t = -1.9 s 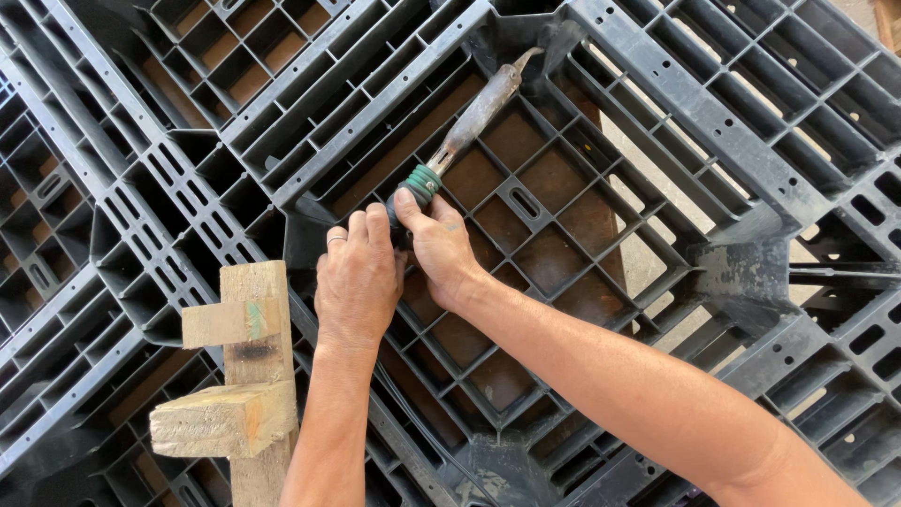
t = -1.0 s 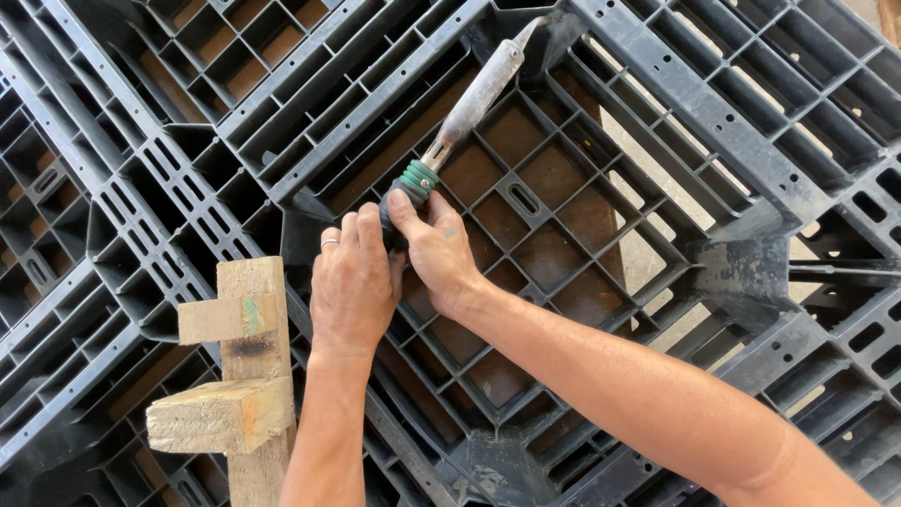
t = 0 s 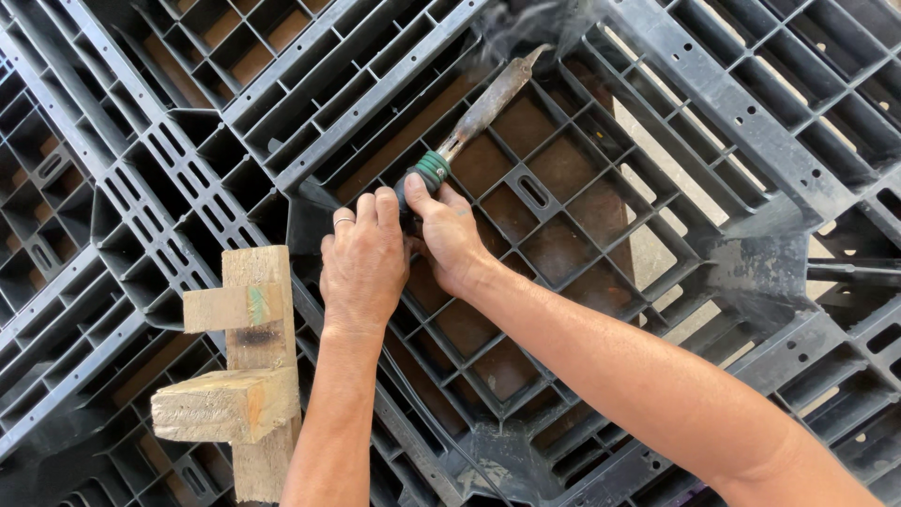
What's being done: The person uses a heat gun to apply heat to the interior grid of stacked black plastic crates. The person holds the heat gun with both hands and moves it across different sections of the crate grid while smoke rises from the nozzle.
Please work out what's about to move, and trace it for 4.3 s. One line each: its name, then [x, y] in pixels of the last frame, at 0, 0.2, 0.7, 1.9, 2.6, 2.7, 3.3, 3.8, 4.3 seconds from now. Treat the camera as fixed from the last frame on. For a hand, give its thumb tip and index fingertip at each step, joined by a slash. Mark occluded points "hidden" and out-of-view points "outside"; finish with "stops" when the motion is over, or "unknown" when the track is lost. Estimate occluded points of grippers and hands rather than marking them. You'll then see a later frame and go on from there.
soldering iron with green and black handle: [460, 132] [462, 129] [459, 126] [458, 126] [464, 134] [462, 133] [462, 128] [471, 143] [563, 168]
left hand: [399, 232]/[382, 198] [404, 238]/[382, 198] [406, 244]/[380, 197] [407, 247]/[381, 198] [414, 251]/[388, 204] [413, 250]/[385, 203] [412, 248]/[385, 200] [415, 255]/[393, 214] [557, 296]/[510, 264]
right hand: [412, 175]/[403, 188] [410, 176]/[402, 190] [407, 178]/[399, 189] [408, 179]/[399, 191] [416, 185]/[408, 200] [414, 183]/[407, 196] [412, 181]/[403, 194] [424, 196]/[414, 208] [541, 238]/[532, 250]

